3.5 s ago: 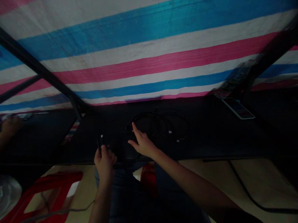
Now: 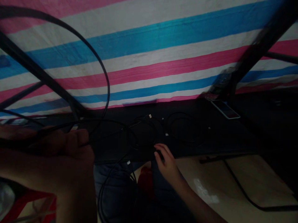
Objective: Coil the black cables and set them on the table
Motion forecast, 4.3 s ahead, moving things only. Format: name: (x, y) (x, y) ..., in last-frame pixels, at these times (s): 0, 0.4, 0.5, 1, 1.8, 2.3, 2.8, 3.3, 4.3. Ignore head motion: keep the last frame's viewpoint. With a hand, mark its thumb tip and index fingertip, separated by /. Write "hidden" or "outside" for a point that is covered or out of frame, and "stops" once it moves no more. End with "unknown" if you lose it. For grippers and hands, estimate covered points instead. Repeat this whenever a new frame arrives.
coiled black cable: hidden hidden hidden (89, 128) (127, 175) (113, 173) (89, 181) (74, 170) (124, 164)
right hand: (156, 154)/(152, 147) (132, 202)/(132, 179) (136, 196)/(135, 177) (138, 190)/(135, 184) (144, 158)/(136, 156) (158, 140)/(155, 147) (170, 127)/(170, 133) (172, 91)/(163, 109) (160, 140)/(147, 146)

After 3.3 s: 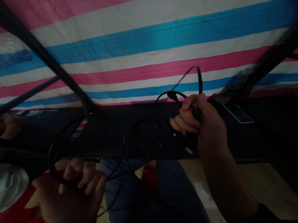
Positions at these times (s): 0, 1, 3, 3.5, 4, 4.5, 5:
coiled black cable: (109, 158) (142, 161) (153, 170) (134, 186) (142, 155) (148, 173) (143, 171)
left hand: (45, 173)/(74, 178) (120, 162)/(130, 173) (118, 171)/(123, 173) unknown
right hand: (196, 88)/(184, 106) (171, 138)/(156, 144) (181, 168)/(190, 182) (192, 187)/(209, 203) (204, 177)/(213, 191) (177, 174)/(188, 188) (187, 178)/(198, 190)

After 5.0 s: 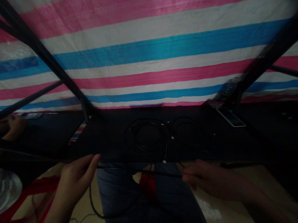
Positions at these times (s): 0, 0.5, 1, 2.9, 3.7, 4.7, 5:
coiled black cable: (142, 172) (145, 176) (164, 176) (162, 116) (178, 170) (156, 175) (160, 168)
left hand: (101, 157)/(97, 170) (104, 159)/(99, 173) (153, 166)/(149, 180) unknown
right hand: (184, 178)/(194, 190) (186, 177)/(199, 190) (174, 178)/(185, 189) (222, 139)/(216, 143) (154, 186)/(146, 174) (153, 190)/(143, 176) (166, 167)/(162, 162)

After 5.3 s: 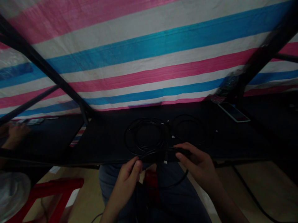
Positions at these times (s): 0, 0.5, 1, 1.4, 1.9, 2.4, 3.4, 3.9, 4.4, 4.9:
coiled black cable: (162, 164) (168, 173) (177, 161) (174, 162) (172, 159) (164, 155) (165, 155) (162, 158) (159, 160) (158, 173)
left hand: (142, 160)/(143, 170) (155, 163)/(155, 169) (141, 161)/(142, 169) (161, 176)/(150, 153) (148, 166)/(148, 162) (143, 165)/(144, 152) (154, 159)/(156, 160) (151, 157)/(146, 161) (149, 159)/(144, 164) (155, 175)/(159, 176)
right hand: (177, 154)/(174, 150) (176, 160)/(175, 168) (210, 142)/(203, 146) (195, 151)/(187, 157) (204, 151)/(192, 157) (189, 153)/(180, 162) (196, 176)/(179, 186) (169, 160)/(169, 155) (168, 160)/(164, 141) (166, 175)/(157, 175)

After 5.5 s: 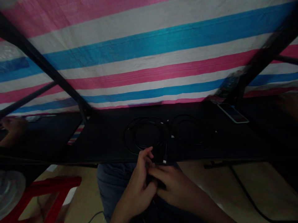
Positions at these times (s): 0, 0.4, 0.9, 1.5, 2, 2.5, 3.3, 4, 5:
coiled black cable: (154, 178) (153, 174) (160, 173) (164, 167) (169, 155) (166, 173) (162, 166) stops
left hand: (151, 182)/(151, 149) (157, 169)/(157, 156) (148, 168)/(148, 170) (157, 171)/(154, 178) (135, 162)/(135, 164) (152, 166)/(153, 183) unknown
right hand: (158, 185)/(142, 176) (159, 173)/(146, 172) (167, 150)/(161, 145) (174, 146)/(170, 142) (185, 145)/(182, 140) (172, 162)/(170, 159) (167, 165)/(160, 154) (166, 172)/(160, 171) (168, 170)/(173, 174)

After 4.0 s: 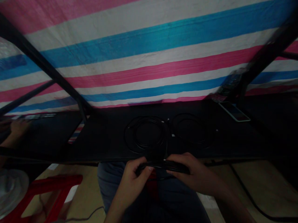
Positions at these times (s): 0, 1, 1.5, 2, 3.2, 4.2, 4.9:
coiled black cable: (163, 167) (163, 167) (168, 154) (171, 141) (182, 138) (166, 161) (164, 169)
left hand: (151, 164)/(153, 169) (136, 156)/(142, 158) (139, 159)/(148, 168) (147, 152)/(154, 162) (173, 164)/(171, 157) (153, 150)/(144, 154) (168, 175)/(160, 147)
right hand: (167, 171)/(161, 170) (170, 170)/(174, 174) (197, 145)/(194, 151) (197, 138)/(194, 147) (206, 130)/(200, 136) (176, 153)/(173, 149) (162, 173)/(152, 164)

